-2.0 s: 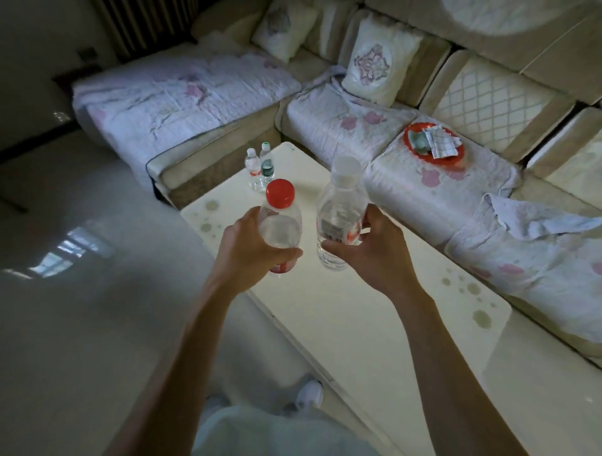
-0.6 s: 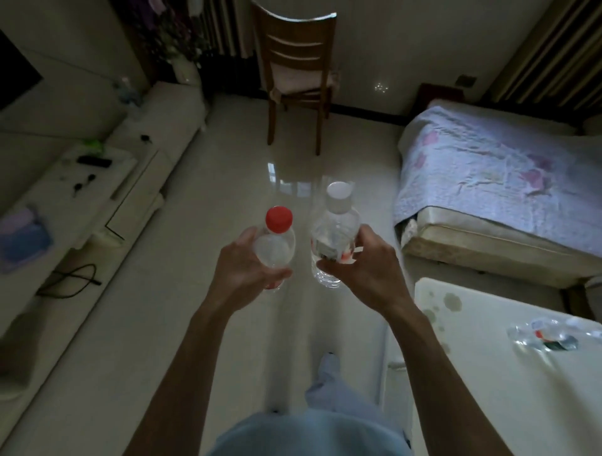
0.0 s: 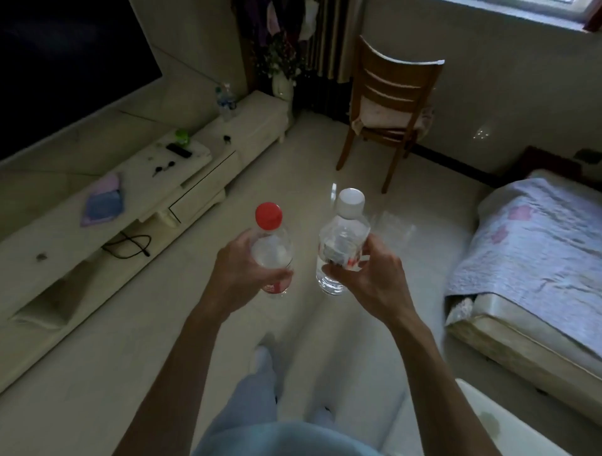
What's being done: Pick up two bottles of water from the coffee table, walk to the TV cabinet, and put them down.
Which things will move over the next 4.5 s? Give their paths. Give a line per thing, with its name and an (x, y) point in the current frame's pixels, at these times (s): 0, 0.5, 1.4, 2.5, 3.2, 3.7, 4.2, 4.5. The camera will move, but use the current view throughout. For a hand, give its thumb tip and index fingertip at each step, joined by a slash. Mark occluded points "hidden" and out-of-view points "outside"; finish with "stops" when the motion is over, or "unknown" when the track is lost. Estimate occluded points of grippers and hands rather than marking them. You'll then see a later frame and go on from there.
red-capped water bottle: (272, 249) (233, 167) (269, 79) (267, 27) (241, 20) (241, 4) (229, 18) (220, 34)
clear water bottle with white cap: (341, 244) (292, 174) (306, 85) (292, 36) (264, 24) (259, 8) (242, 20) (235, 35)
left hand: (294, 272)/(275, 235) (251, 178)/(235, 159) (285, 86)/(268, 74) (279, 30)/(264, 20) (253, 23)/(239, 17) (254, 4)/(237, 2) (240, 16)/(225, 18) (229, 31)/(215, 35)
right hand: (323, 269)/(346, 234) (268, 183)/(289, 159) (296, 84)/(307, 73) (283, 33)/(290, 25) (259, 25)/(262, 13) (259, 10)/(259, 2) (242, 21)/(241, 16) (233, 33)/(232, 28)

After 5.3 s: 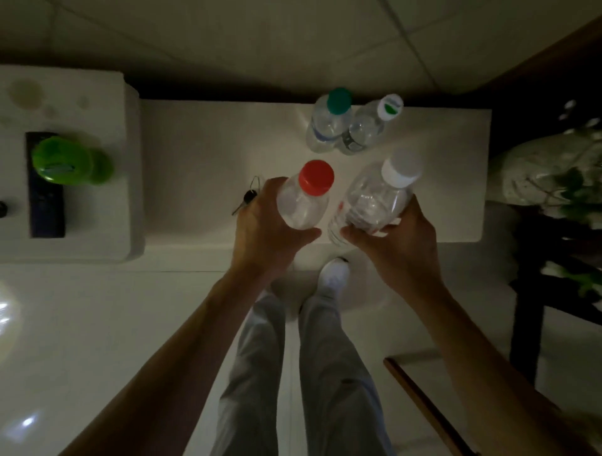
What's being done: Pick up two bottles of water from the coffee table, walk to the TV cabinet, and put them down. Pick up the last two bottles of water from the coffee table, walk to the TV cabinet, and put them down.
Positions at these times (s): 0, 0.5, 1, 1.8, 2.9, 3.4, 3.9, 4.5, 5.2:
red-capped water bottle: (303, 200) (318, 167) (324, 170) (322, 173) (322, 173) (322, 173) hidden hidden hidden
clear water bottle with white cap: (373, 201) (375, 164) (369, 165) hidden hidden hidden hidden hidden hidden
left hand: (326, 230)/(294, 179) (338, 184)/(312, 149) (345, 182)/(319, 149) (250, 208)/(256, 207) unknown
right hand: (340, 231)/(377, 189) (343, 183)/(376, 154) (343, 177)/(374, 154) (342, 176)/(341, 181) unknown

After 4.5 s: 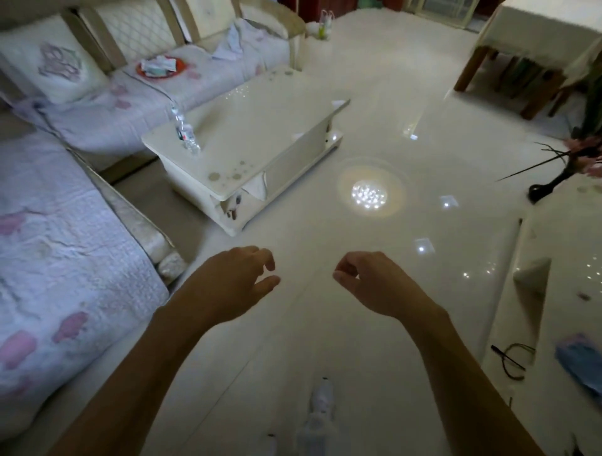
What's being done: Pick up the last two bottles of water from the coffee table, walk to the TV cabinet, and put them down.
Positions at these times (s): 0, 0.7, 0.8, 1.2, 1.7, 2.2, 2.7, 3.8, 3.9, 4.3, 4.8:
left hand: (283, 277)/(277, 266) (272, 196)/(262, 194) (256, 192)/(246, 189) (181, 143)/(177, 146) (138, 106)/(138, 111) (131, 80)/(128, 86) (95, 63)/(95, 71) (132, 39)/(131, 44) (132, 38)/(131, 43) (139, 48)/(139, 54) (147, 80)/(148, 84)
right hand: (334, 271)/(339, 275) (305, 189)/(306, 194) (287, 185)/(289, 188) (218, 143)/(224, 149) (186, 115)/(191, 120) (172, 84)/(177, 90) (134, 73)/(138, 78) (160, 50)/(168, 57) (160, 50)/(166, 57) (171, 61)/(177, 68) (172, 88)/(179, 92)

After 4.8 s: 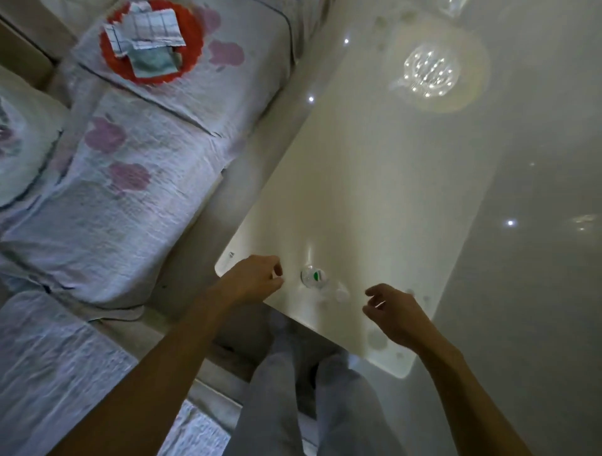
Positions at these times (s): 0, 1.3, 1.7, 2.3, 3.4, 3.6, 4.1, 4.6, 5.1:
green-label water bottle with white and green cap: (313, 277) (339, 281) (445, 330) outside outside outside outside outside outside
red-label water bottle with white cap: (337, 293) (395, 290) (550, 356) outside outside outside outside outside outside
left hand: (283, 278)/(279, 273) (357, 304)/(338, 267) (477, 382)/(458, 318) outside outside outside outside outside outside
right hand: (363, 306)/(365, 293) (379, 301)/(405, 281) (538, 379)/(567, 354) outside outside outside outside outside outside

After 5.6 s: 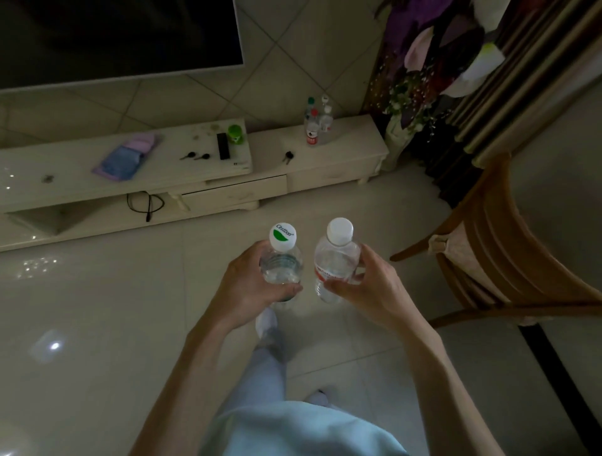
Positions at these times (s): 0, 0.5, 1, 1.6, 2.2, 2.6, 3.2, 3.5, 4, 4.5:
green-label water bottle with white and green cap: (281, 263) (258, 148) (267, 114) (322, 61) (317, 47) (305, 49) (312, 115) (316, 131) (318, 136) (318, 138)
red-label water bottle with white cap: (336, 260) (303, 155) (310, 112) (350, 63) (343, 52) (325, 39) (329, 107) (334, 124) (332, 132) (332, 136)
left hand: (302, 289)/(284, 249) (269, 166)/(262, 139) (280, 125)/(269, 107) (335, 70)/(322, 57) (330, 52)/(318, 45) (315, 52)/(303, 48) (321, 117)/(309, 113) (323, 133)/(311, 128) (325, 138)/(314, 133) (324, 142)/(314, 135)
right hand: (324, 283)/(340, 250) (290, 168)/(308, 150) (299, 122)/(313, 107) (342, 71)/(352, 60) (337, 60)/(345, 51) (320, 49)/(327, 34) (324, 112)/(330, 106) (330, 130)/(335, 121) (329, 137)/(333, 128) (330, 140)/(335, 130)

